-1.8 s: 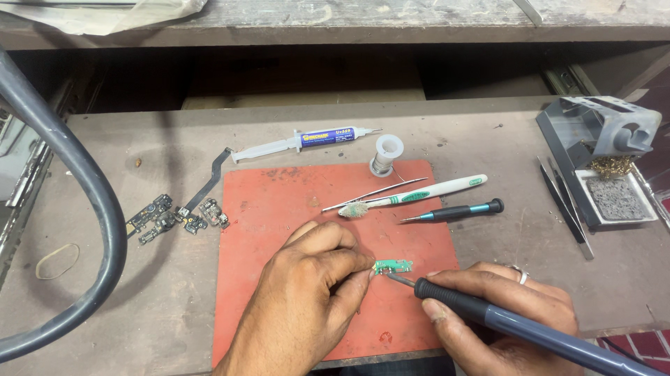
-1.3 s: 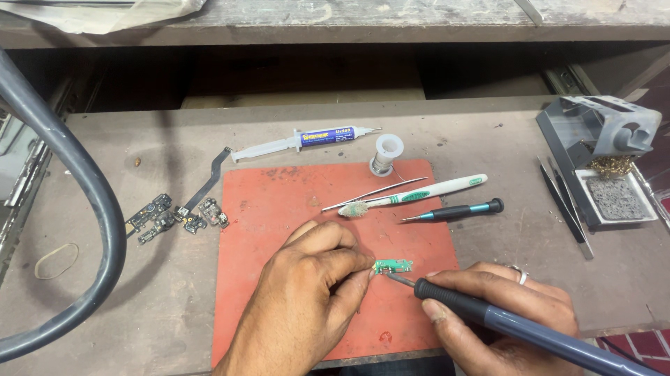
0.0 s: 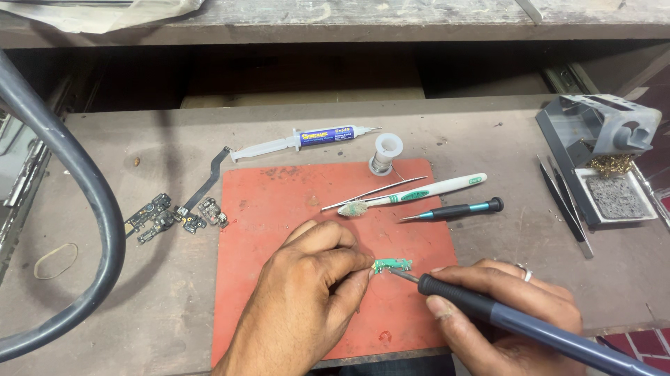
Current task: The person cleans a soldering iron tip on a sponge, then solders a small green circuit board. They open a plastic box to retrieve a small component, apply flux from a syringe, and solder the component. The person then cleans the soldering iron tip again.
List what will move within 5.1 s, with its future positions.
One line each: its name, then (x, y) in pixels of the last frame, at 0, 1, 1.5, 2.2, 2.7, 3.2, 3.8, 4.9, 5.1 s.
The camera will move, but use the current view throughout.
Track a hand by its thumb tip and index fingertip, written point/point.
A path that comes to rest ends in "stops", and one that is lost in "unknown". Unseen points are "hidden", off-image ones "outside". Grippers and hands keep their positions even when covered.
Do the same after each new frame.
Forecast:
blue-grey soldering iron with black grip: (517, 323) (528, 322) (529, 320) (530, 320) (530, 319) (531, 321) (524, 323) stops
right hand: (438, 307)/(439, 274) (445, 298)/(450, 272) (446, 296)/(451, 270) (448, 294)/(451, 268) (448, 295)/(451, 268) (448, 295)/(452, 269) (442, 306)/(446, 281) stops

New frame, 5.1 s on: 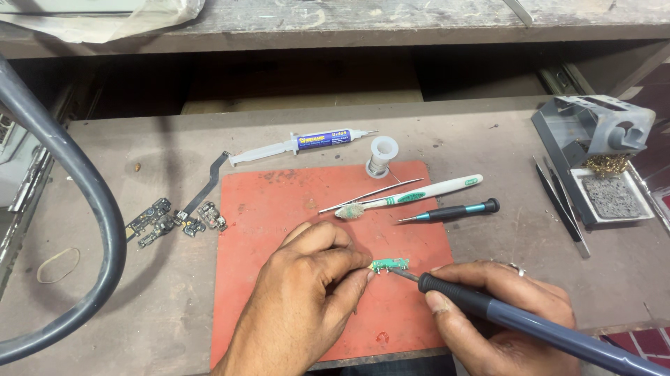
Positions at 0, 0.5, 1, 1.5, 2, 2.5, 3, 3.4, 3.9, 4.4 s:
blue-grey soldering iron with black grip: (514, 319) (520, 324) (521, 322) (584, 306) outside outside outside outside stops
small green circuit board: (389, 264) (389, 266) (389, 266) (386, 264) (382, 262) (370, 265) (382, 259) (425, 276) stops
left hand: (365, 276)/(367, 268) (364, 279)/(366, 270) (364, 277)/(364, 269) (357, 276)/(360, 262) (358, 277)/(356, 256) (358, 276)/(350, 257) (372, 265)/(372, 234) (477, 139)/(464, 39) (388, 45)/outside outside
right hand: (436, 301)/(439, 278) (441, 300)/(444, 274) (443, 299)/(446, 272) (498, 279)/(507, 256) outside outside (628, 168)/outside (620, 113)/(566, 79) (628, 29)/(519, 12) outside

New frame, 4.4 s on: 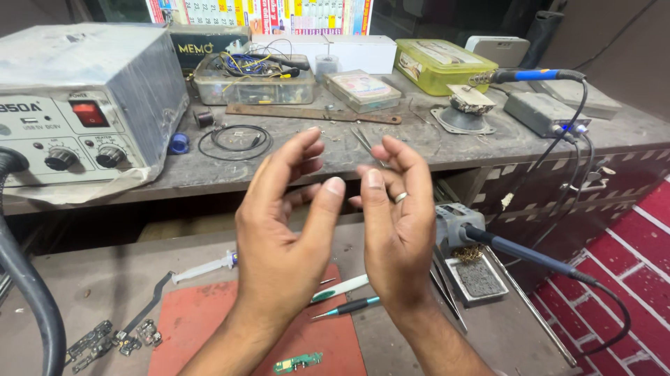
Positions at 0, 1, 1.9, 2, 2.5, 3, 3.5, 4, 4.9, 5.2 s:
clear plastic box with printed label: (362, 90) (362, 77) (382, 207) (387, 242) (382, 259) (362, 267) (359, 269) (357, 261) (362, 252) (360, 244)
white solder wire spool: (300, 266) (300, 266) (300, 266) (300, 265) (298, 263) (289, 263) (279, 264) (269, 264) hidden hidden
left hand: (335, 186)/(316, 132) (352, 90)/(338, 63) (355, 250)/(364, 143) (354, 295)/(376, 181) (298, 275)/(305, 254) (318, 295)/(322, 247) (325, 304)/(327, 272) (336, 301)/(322, 278) (320, 245)/(319, 234) (327, 272)/(330, 247)
right hand: (373, 177)/(385, 141) (352, 96)/(378, 75) (422, 253)/(414, 174) (427, 287)/(416, 209) (413, 310)/(411, 239) (393, 314)/(381, 251) (376, 315)/(381, 277) (390, 307)/(391, 280) (397, 302)/(427, 262) (394, 303)/(420, 263)

